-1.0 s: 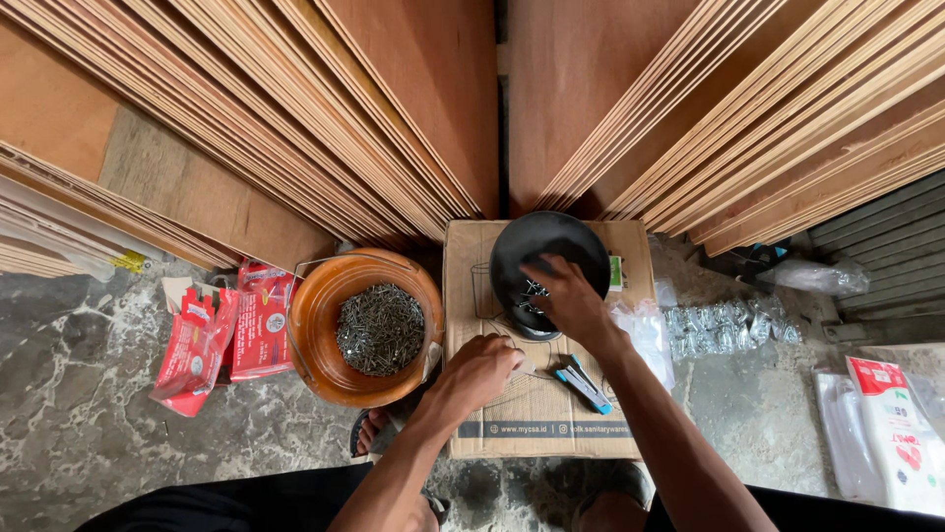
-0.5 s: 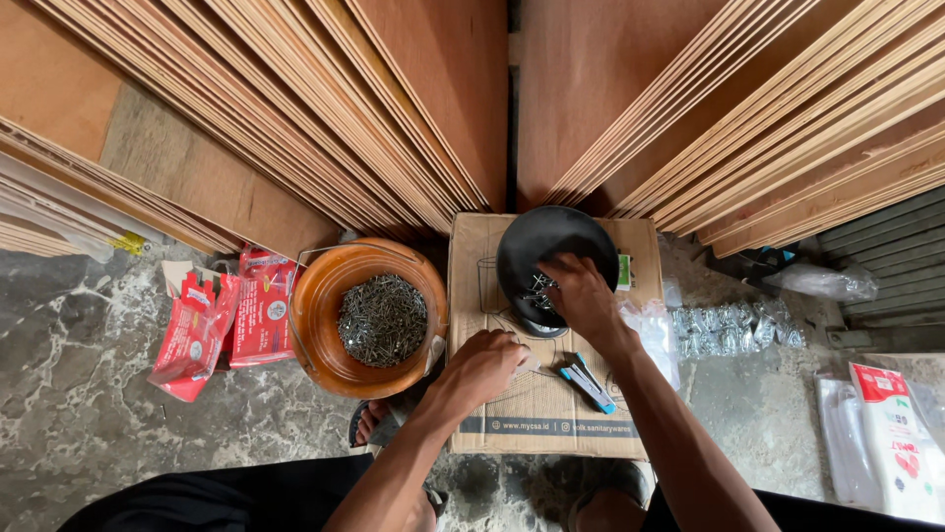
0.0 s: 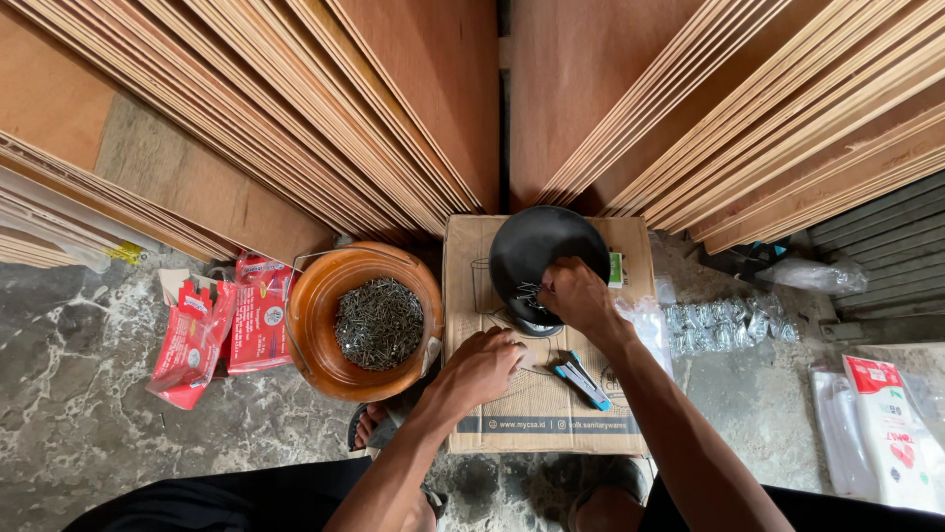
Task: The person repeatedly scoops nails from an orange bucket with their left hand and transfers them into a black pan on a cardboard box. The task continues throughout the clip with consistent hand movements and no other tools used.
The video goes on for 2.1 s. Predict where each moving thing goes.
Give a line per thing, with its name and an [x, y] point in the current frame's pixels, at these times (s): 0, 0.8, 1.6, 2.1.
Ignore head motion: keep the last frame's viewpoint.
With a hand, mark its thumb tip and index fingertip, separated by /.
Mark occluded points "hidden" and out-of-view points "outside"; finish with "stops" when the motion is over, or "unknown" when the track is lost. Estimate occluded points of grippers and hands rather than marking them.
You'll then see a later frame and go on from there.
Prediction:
small pinch of steel nails: [540, 293] [529, 338] hidden hidden
left hand: [509, 366]/[512, 369] [502, 359]/[518, 349] [508, 356]/[524, 345] [520, 368]/[529, 370]
right hand: [537, 293]/[548, 289] [539, 348]/[531, 344] [529, 376]/[527, 363] [547, 365]/[546, 364]

